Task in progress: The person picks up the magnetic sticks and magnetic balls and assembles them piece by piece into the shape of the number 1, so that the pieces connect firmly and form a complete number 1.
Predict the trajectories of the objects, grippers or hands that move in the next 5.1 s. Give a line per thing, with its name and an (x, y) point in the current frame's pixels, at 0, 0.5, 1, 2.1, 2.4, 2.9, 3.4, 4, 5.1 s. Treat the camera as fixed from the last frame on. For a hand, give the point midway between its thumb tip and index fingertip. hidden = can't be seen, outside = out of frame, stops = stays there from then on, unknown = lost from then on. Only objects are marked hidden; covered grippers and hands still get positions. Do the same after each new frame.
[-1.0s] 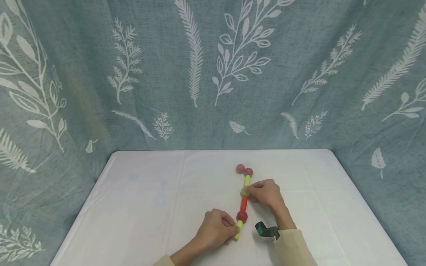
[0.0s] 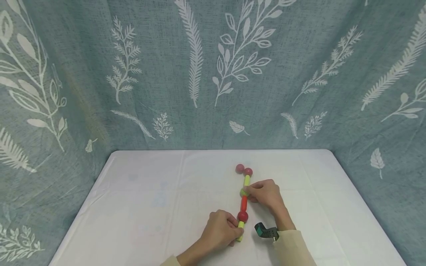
yellow-green magnetic stick: (240, 231) (241, 231) (240, 231) (240, 232) (240, 232) (240, 232) (240, 232) (236, 231) (222, 224)
red magnetic ball: (240, 168) (240, 168) (240, 168) (240, 168) (240, 168) (240, 169) (239, 170) (220, 181) (213, 236)
chain of magnetic sticks and balls: (245, 194) (245, 193) (245, 193) (245, 193) (245, 194) (245, 194) (245, 194) (238, 193) (222, 188)
left hand: (232, 227) (232, 225) (231, 225) (221, 186) (224, 169) (232, 167) (232, 167) (212, 178) (207, 232)
right hand: (238, 188) (237, 188) (237, 188) (238, 188) (238, 189) (238, 189) (237, 189) (229, 187) (220, 191)

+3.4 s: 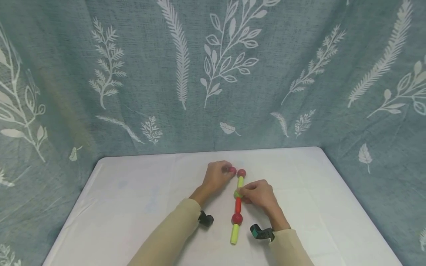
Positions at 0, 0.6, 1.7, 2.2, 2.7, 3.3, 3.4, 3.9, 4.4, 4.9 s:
yellow-green magnetic stick: (235, 234) (230, 234) (215, 228) stops
red magnetic ball: (232, 171) (212, 183) (207, 240) (212, 243) stops
chain of magnetic sticks and balls: (238, 195) (231, 194) (215, 190) stops
left hand: (224, 169) (204, 180) (200, 237) (205, 238) stops
right hand: (230, 190) (222, 189) (212, 194) (208, 222) (207, 224) (204, 222) (204, 222) (205, 223) (208, 208) (206, 209)

